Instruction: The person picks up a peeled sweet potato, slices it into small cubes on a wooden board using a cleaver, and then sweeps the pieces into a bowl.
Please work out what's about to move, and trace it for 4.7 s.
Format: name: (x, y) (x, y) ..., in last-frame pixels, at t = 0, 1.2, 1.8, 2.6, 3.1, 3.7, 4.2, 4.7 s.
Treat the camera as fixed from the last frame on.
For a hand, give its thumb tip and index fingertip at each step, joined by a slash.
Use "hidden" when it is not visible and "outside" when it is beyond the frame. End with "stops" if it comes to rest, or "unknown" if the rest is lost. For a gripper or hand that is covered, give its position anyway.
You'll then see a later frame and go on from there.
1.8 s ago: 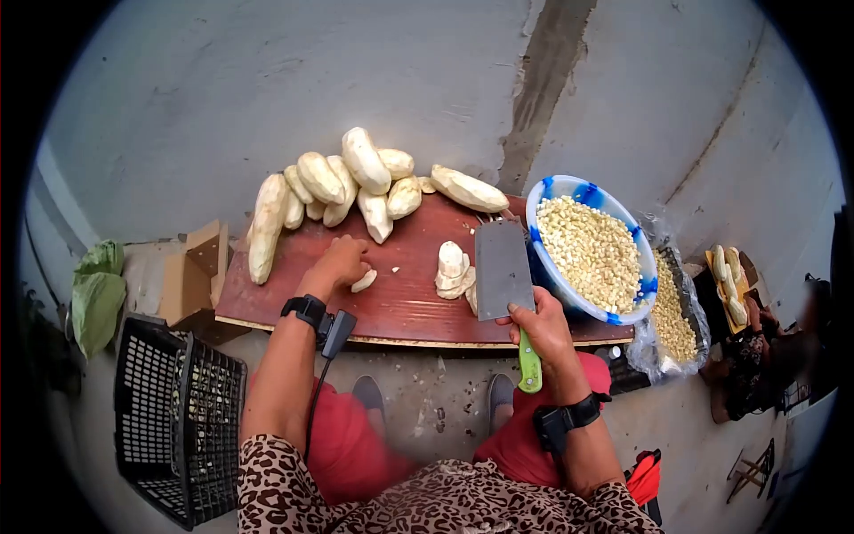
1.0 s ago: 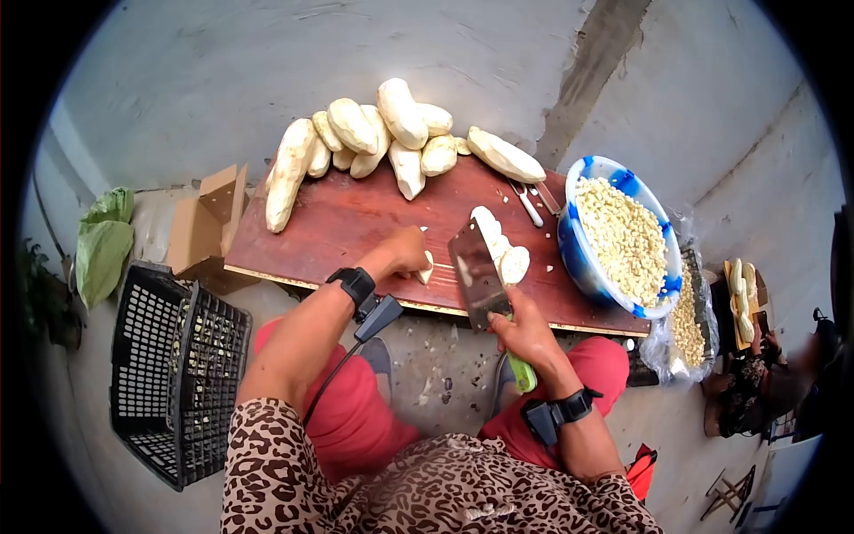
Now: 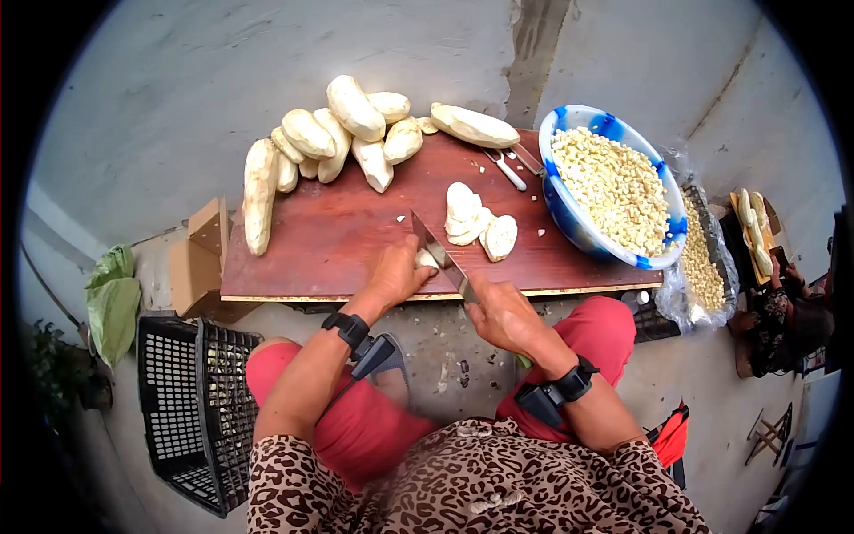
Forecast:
green-handled cleaver: (447, 263) (430, 255) (431, 255) (425, 237) (421, 247) (423, 253) (412, 243) (416, 252)
right hand: (474, 305)/(477, 288) (479, 302)/(453, 249) (482, 306)/(460, 255) (469, 296)/(453, 245) (469, 303)/(444, 251) (473, 304)/(450, 251) (459, 299)/(437, 246) (468, 306)/(446, 252)

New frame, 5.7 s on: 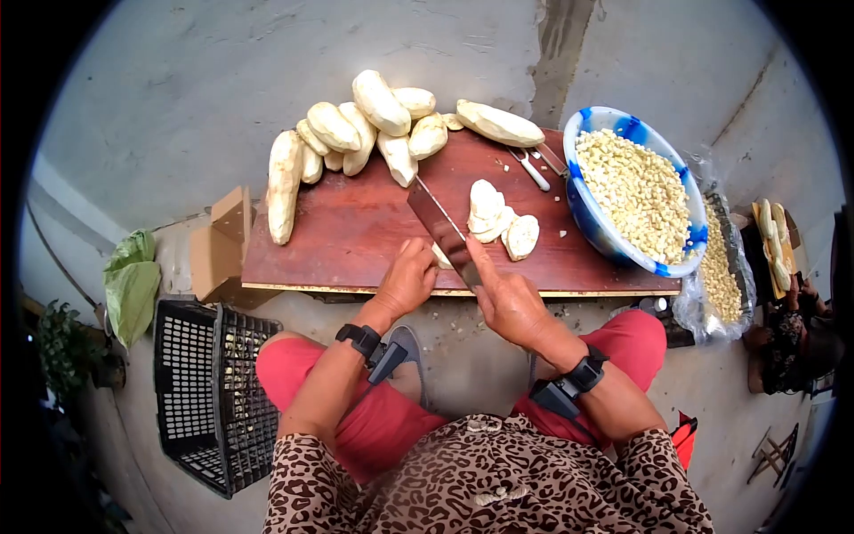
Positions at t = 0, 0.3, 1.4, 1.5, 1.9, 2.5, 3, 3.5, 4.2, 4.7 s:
green-handled cleaver: (450, 242) (477, 218) (459, 247) (457, 244) (450, 250) (449, 244) (448, 250) (442, 241) stops
left hand: (431, 270)/(433, 260) (439, 268)/(461, 246) (439, 270)/(440, 251) (439, 269)/(440, 250) (439, 268)/(439, 251) (439, 267)/(438, 252) (438, 267)/(436, 259) (438, 267)/(436, 263) (438, 267)/(436, 260) (436, 269)/(433, 253)
right hand: (483, 293)/(476, 237) (502, 271)/(506, 210) (500, 303)/(485, 250) (500, 302)/(484, 249) (496, 304)/(477, 253) (490, 297)/(474, 246) (496, 301)/(475, 252) (483, 292)/(466, 242) (485, 302)/(460, 251) (482, 296)/(468, 244)

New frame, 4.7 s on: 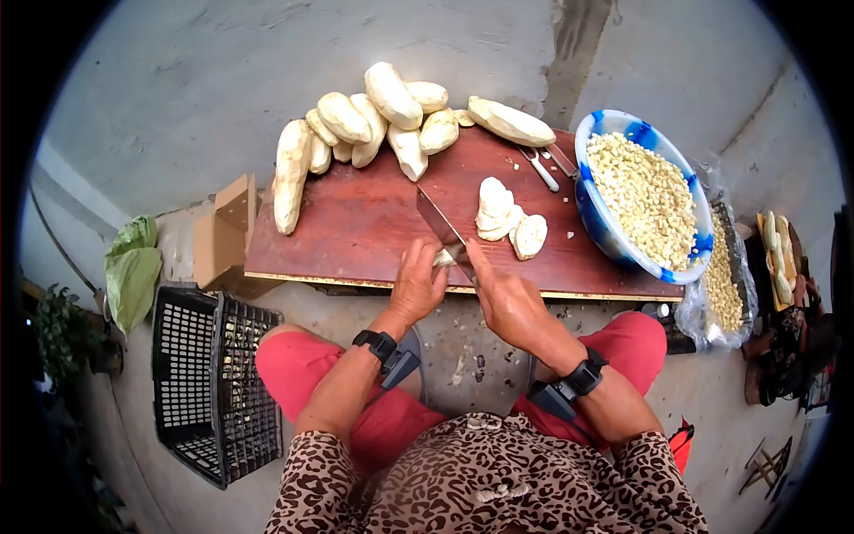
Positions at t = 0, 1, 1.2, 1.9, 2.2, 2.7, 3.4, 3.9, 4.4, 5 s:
green-handled cleaver: (448, 239) (440, 239) (437, 245) (436, 232) (430, 245) (433, 240) (423, 248) (449, 233) (449, 242) (496, 232)
left hand: (443, 265)/(441, 249) (436, 269)/(434, 254) (433, 269)/(433, 260) (431, 269)/(432, 260) (431, 268)/(431, 261) (427, 270)/(430, 264) (424, 272)/(425, 263) (424, 261)/(426, 253) (398, 215)/(425, 211) (417, 217)/(428, 219)
right hand: (489, 294)/(478, 241) (484, 293)/(472, 241) (490, 308)/(468, 255) (471, 287)/(461, 234) (474, 297)/(459, 249) (466, 287)/(457, 237) (463, 299)/(448, 250) (466, 274)/(473, 220) (462, 266)/(463, 226) (502, 258)/(519, 212)

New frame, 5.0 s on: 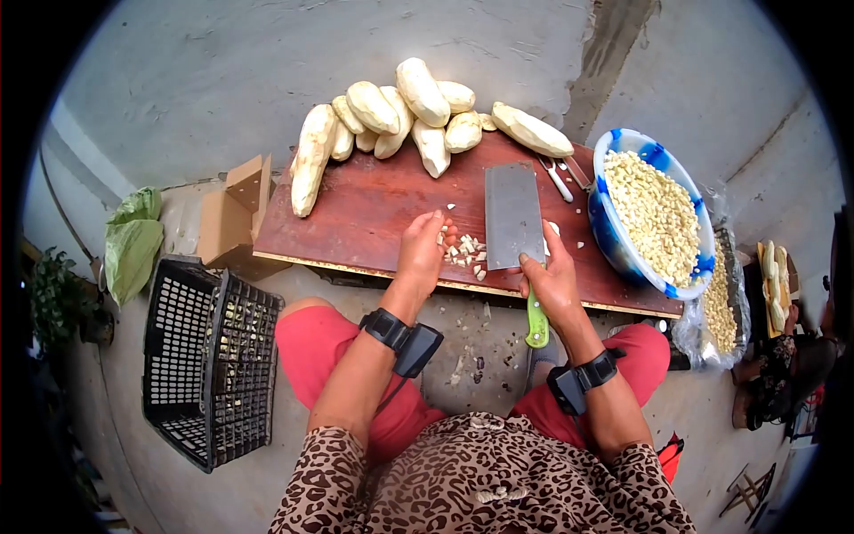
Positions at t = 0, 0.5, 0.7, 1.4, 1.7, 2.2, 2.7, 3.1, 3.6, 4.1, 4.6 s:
green-handled cleaver: (516, 234) (519, 316) (516, 315) (486, 300) (471, 289) (608, 260) (699, 266) (607, 226) (532, 212) (547, 144) (544, 139)
small sweet potato end piece: (464, 251) (474, 256) (472, 256) (472, 251) (466, 243) (608, 198) hidden hidden hidden hidden hidden
left hand: (439, 212)/(449, 215) (464, 228)/(453, 209) (473, 220)/(459, 200) (483, 259)/(473, 233) (474, 244)/(465, 224) (617, 200)/(619, 182) (649, 204)/(641, 198) (540, 178)/(538, 173) (471, 170)/(469, 182) (529, 235)/(521, 257) (560, 271)/(559, 270)
right hand: (521, 258)/(539, 217) (524, 348)/(545, 306) (517, 346)/(540, 306) (483, 331)/(511, 294) (463, 320)/(488, 283) (586, 307)/(631, 265) (686, 300)/(717, 281) (606, 270)/(631, 225) (544, 240)/(544, 210) (551, 172)/(552, 149) (552, 173)/(556, 150)

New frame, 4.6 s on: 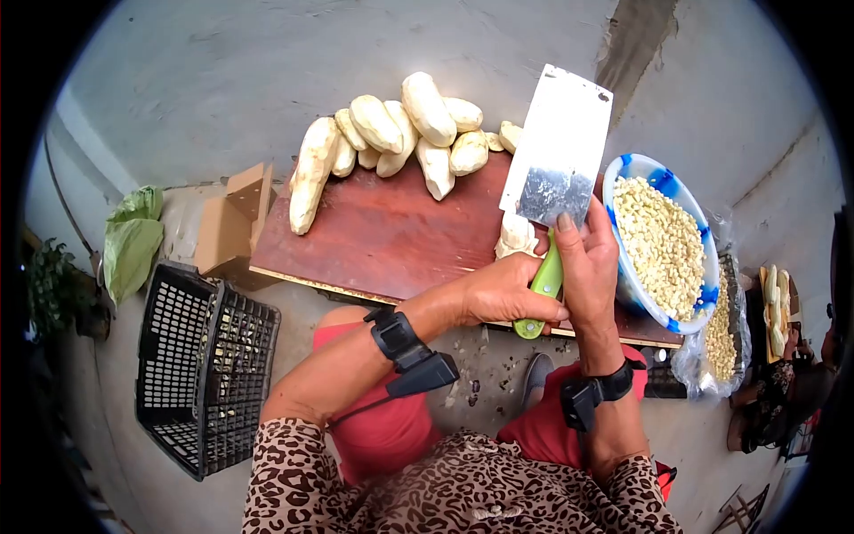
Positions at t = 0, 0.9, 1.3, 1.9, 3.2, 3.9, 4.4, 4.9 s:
green-handled cleaver: (555, 174) (513, 123) (525, 132) (527, 139) (496, 127) (540, 176) (578, 211) (611, 217)
left hand: (563, 314)/(561, 312) (561, 239)/(559, 238) (568, 241)/(566, 242) (569, 246)/(566, 249) (523, 288)/(525, 277) (544, 333)/(545, 311) (495, 287)/(483, 274) (532, 241)/(507, 216)
right hand: (562, 213)/(567, 184) (579, 523)/(507, 459) outside/(490, 482) outside/(452, 522) (538, 219)/(519, 194) (517, 248)/(513, 243) (578, 241)/(576, 249) (607, 250)/(603, 253)

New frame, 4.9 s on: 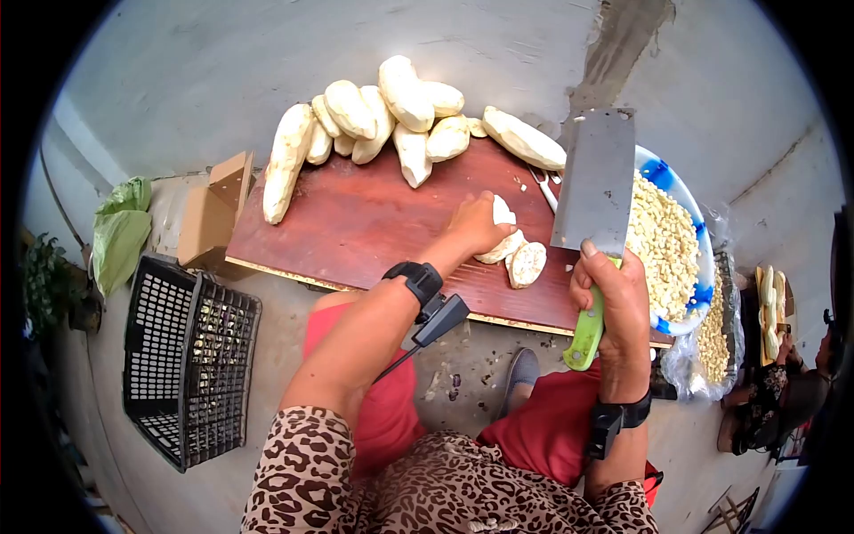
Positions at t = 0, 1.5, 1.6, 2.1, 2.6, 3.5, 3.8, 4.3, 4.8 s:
green-handled cleaver: (594, 207) (592, 216) (592, 215) (550, 213) (498, 255) (499, 279) (515, 277) (488, 286) (492, 275)
narrow oval sweet potato slice: (500, 212) (415, 221) (415, 221) (419, 218) (416, 219) (419, 215) (393, 216) (390, 224) (390, 224)
wide oval sweet potato slice: hidden (491, 212) (476, 220) (440, 250) (435, 254) (457, 263) (457, 263) (457, 268) (467, 275)
left hand: (511, 231)/(486, 205) (491, 228)/(486, 210) (469, 221)/(468, 209) (434, 256)/(435, 254) (424, 262)/(414, 250) (414, 238)/(428, 222) (405, 247)/(409, 227) (454, 294)/(455, 263) (463, 295)/(467, 269)
right hand: (587, 243)/(584, 247) (577, 246)/(575, 261) (577, 247)/(574, 260) (532, 256)/(530, 268) (489, 298)/(494, 307) (497, 320)/(507, 328) (508, 323)/(516, 326) (493, 335)/(507, 330) (506, 331)/(514, 327)

